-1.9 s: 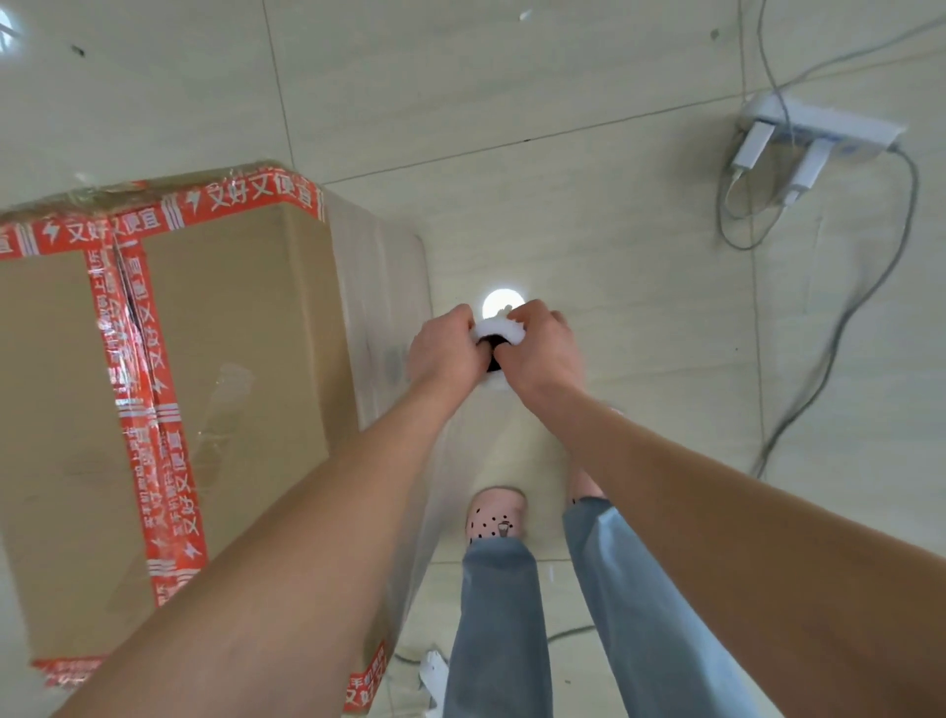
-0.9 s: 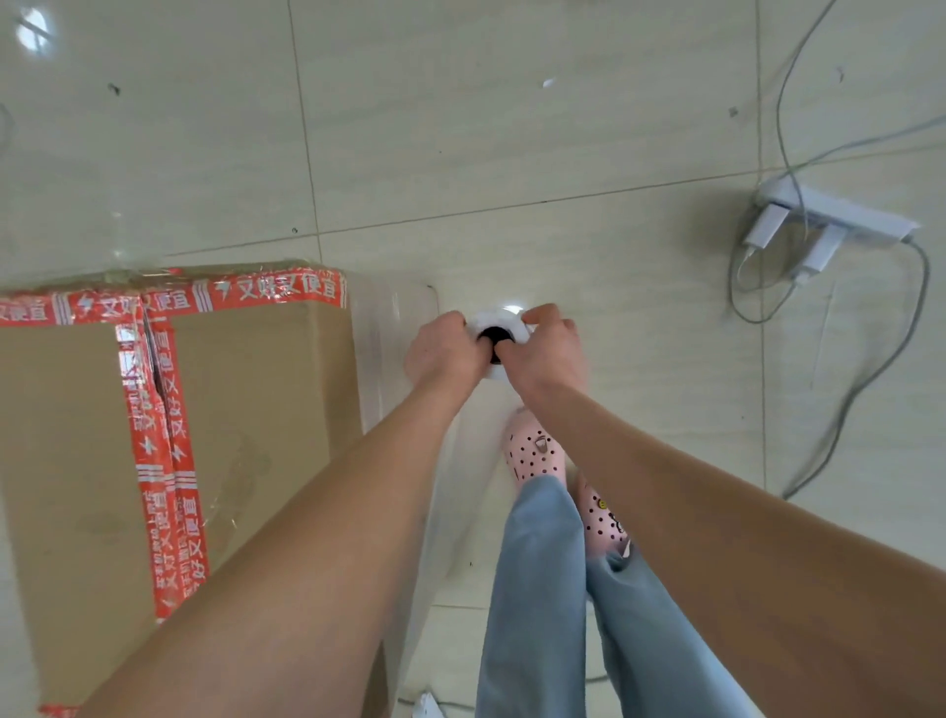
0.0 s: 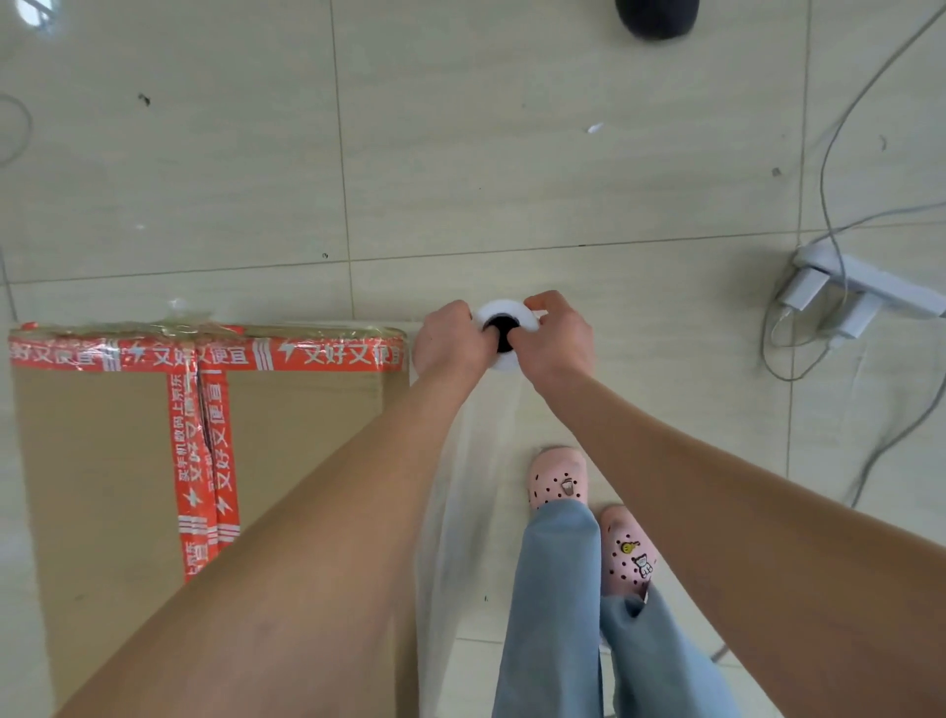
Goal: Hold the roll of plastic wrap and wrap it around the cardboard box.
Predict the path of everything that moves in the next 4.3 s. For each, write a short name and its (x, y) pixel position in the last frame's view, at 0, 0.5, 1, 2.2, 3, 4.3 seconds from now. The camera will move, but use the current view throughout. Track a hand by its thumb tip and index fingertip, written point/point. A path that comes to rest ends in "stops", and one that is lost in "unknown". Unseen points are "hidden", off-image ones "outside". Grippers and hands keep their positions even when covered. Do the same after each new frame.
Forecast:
roll of clear plastic wrap: (504, 332) (505, 331) (484, 277) (396, 235) (370, 224) (284, 155)
left hand: (489, 325)/(473, 334) (504, 315)/(493, 315) (463, 271)/(456, 274) (374, 235)/(372, 244) (346, 212)/(346, 211) (271, 151)/(264, 145)
right hand: (520, 331)/(526, 302) (510, 321)/(507, 297) (496, 267)/(488, 242) (399, 227)/(387, 207) (368, 205)/(359, 191) (275, 147)/(275, 136)

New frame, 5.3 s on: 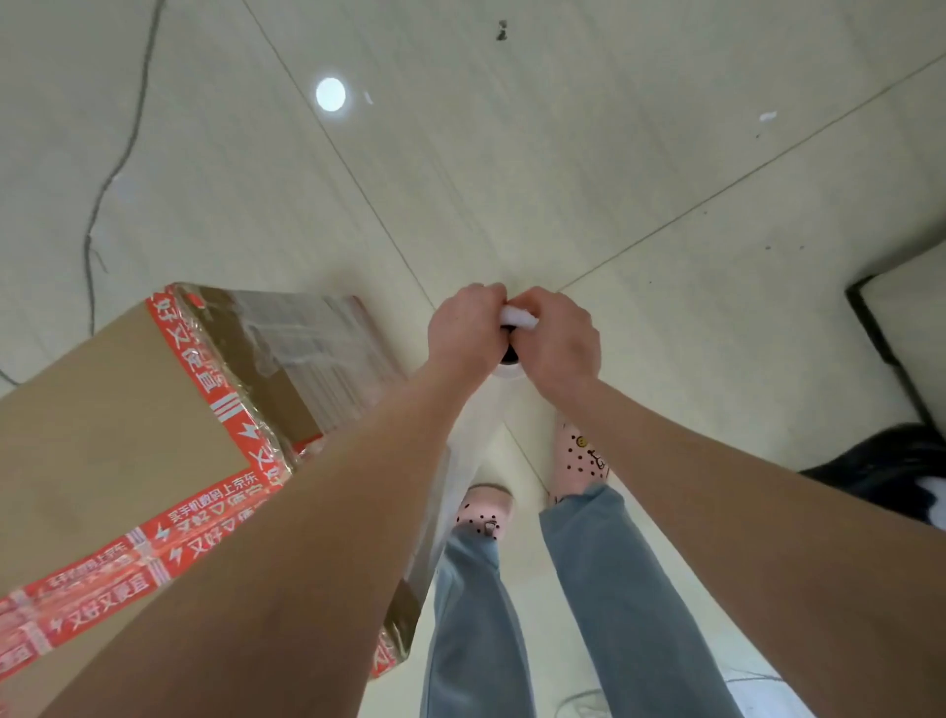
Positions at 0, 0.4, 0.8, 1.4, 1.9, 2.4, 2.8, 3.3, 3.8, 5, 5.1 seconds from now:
roll of clear plastic wrap: (511, 343) (450, 289) (451, 285) (392, 216) (368, 201) (328, 168) (318, 154) (254, 131) (240, 126) (86, 123) (82, 130)
left hand: (493, 313)/(494, 313) (437, 290)/(422, 303) (437, 270)/(439, 255) (375, 218)/(358, 220) (347, 186)/(347, 185) (314, 161)/(311, 137) (288, 140)/(302, 146) (238, 140)/(233, 153) (209, 123)/(224, 128) (72, 135)/(69, 152) (64, 137)/(56, 142)
right hand: (525, 319)/(508, 305) (469, 280)/(463, 255) (458, 267)/(444, 260) (399, 207)/(405, 183) (377, 174)/(365, 160) (331, 149)/(329, 135) (315, 123)/(311, 117) (252, 104)/(248, 92) (235, 97)/(224, 98) (75, 96)/(68, 92) (71, 104)/(61, 104)

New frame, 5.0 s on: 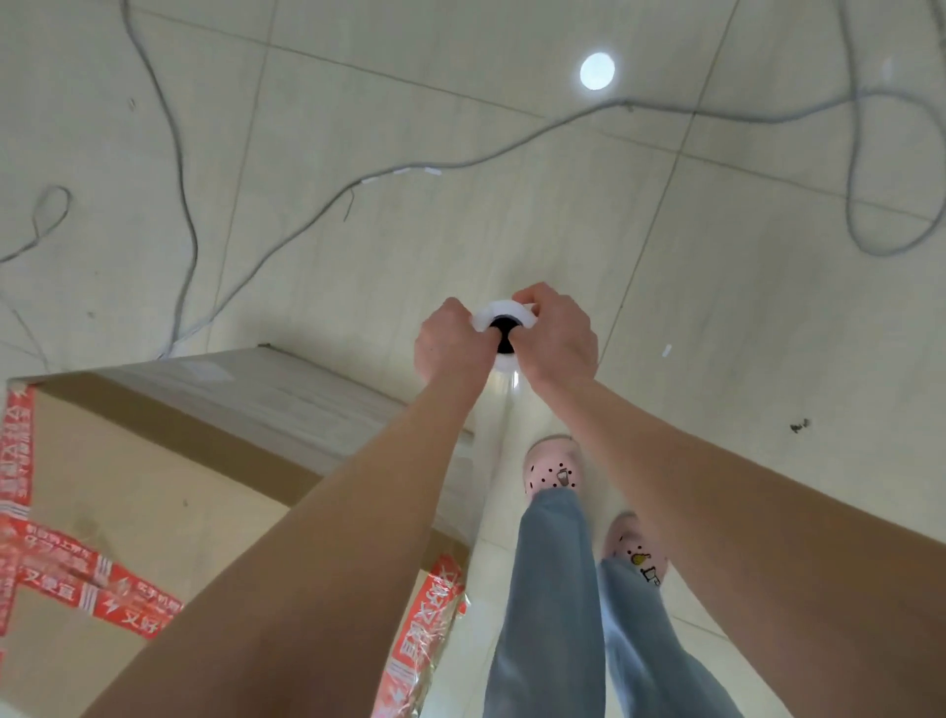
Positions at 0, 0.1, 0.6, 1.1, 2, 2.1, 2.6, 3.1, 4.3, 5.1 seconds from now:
roll of clear plastic wrap: (506, 335) (497, 334) (471, 303) (426, 273) (341, 259) (342, 256) (252, 255) (242, 250) (149, 259) (105, 262)
left hand: (486, 328)/(467, 322) (479, 324)/(466, 304) (446, 286)/(449, 279) (408, 266)/(407, 255) (327, 263)/(315, 251) (321, 257)/(318, 245) (248, 270)/(232, 276) (228, 252)/(226, 246) (138, 267)/(143, 280) (91, 274)/(94, 282)
right hand: (524, 324)/(518, 298) (513, 322)/(503, 297) (476, 281)/(464, 269) (433, 255)/(425, 245) (338, 244)/(327, 240) (334, 240)/(324, 243) (254, 238)/(247, 222) (233, 234)/(225, 235) (142, 242)/(138, 236) (87, 246)/(90, 246)

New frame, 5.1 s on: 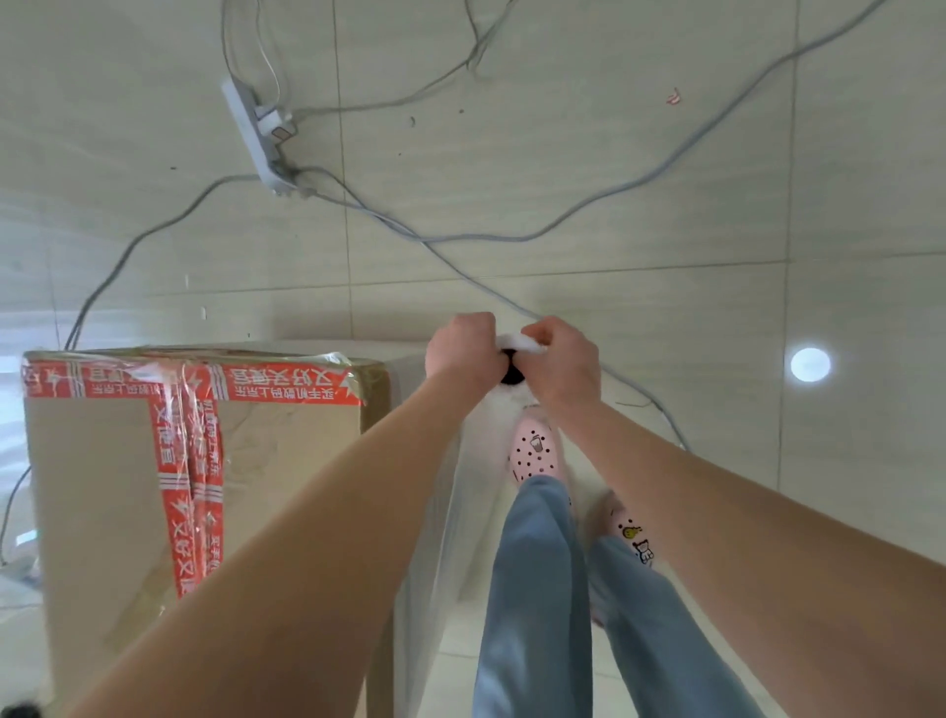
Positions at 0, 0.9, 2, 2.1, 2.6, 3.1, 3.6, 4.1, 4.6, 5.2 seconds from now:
roll of clear plastic wrap: (513, 363) (423, 281) (365, 239) (373, 242) (307, 220) (291, 206) (205, 218) (196, 205) (133, 235) (126, 243)
left hand: (493, 350)/(484, 340) (406, 282)/(392, 285) (356, 242)/(341, 238) (355, 240)/(355, 218) (301, 224)/(290, 239) (269, 210)/(282, 211) (204, 226)/(218, 247) (184, 217)/(187, 218) (132, 236)/(149, 264) (112, 257)/(116, 254)
right hand: (525, 352)/(523, 331) (428, 280)/(445, 262) (371, 232)/(374, 215) (367, 234)/(370, 218) (309, 207)/(313, 191) (282, 192)/(279, 187) (191, 200)/(195, 189) (180, 194)/(183, 198) (122, 211)/(123, 215) (108, 238)/(114, 237)

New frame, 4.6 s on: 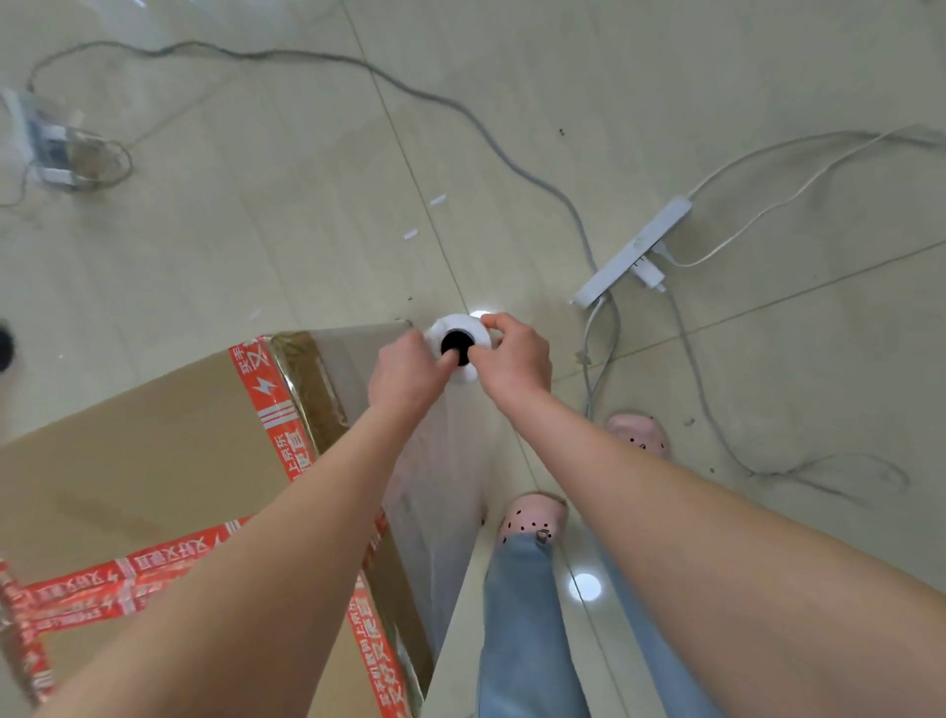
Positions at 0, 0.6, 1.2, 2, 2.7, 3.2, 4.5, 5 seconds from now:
roll of clear plastic wrap: (458, 346) (447, 327) (375, 274) (291, 245) (268, 248) (239, 246) (150, 264) (135, 272)
left hand: (457, 347)/(435, 355) (425, 313)/(430, 298) (359, 267)/(359, 252) (273, 249)/(269, 264) (246, 253)/(248, 251) (231, 280)/(229, 272) (149, 281)/(143, 286) (106, 276)/(113, 275)
right hand: (479, 347)/(476, 322) (443, 318)/(447, 297) (380, 265)/(379, 246) (285, 240)/(299, 220) (269, 241)/(275, 224) (228, 236)/(235, 242) (146, 247)/(142, 239) (123, 262)/(126, 265)

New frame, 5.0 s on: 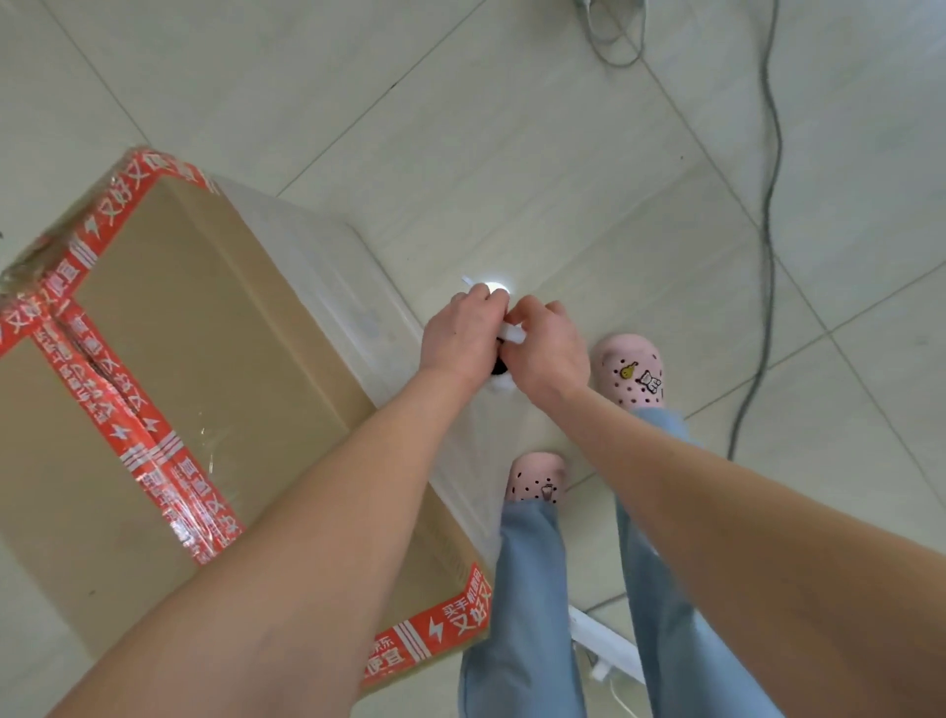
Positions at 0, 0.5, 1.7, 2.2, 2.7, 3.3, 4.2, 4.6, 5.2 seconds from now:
roll of clear plastic wrap: (504, 352) (498, 289) (433, 242) (373, 211) (369, 185) (340, 143) (303, 98) (237, 81) (210, 59)
left hand: (491, 318)/(493, 310) (486, 293)/(472, 295) (406, 230)/(408, 224) (358, 214)/(347, 225) (338, 172)/(340, 172) (310, 135)/(314, 127) (273, 86)/(274, 84) (222, 94)/(225, 118) (179, 58)/(179, 65)
right hand: (512, 338)/(509, 319) (522, 274)/(507, 251) (430, 225)/(427, 210) (387, 190)/(372, 172) (371, 152)/(356, 148) (340, 125)/(335, 111) (294, 73)/(293, 81) (234, 62)/(240, 47) (201, 36)/(197, 37)

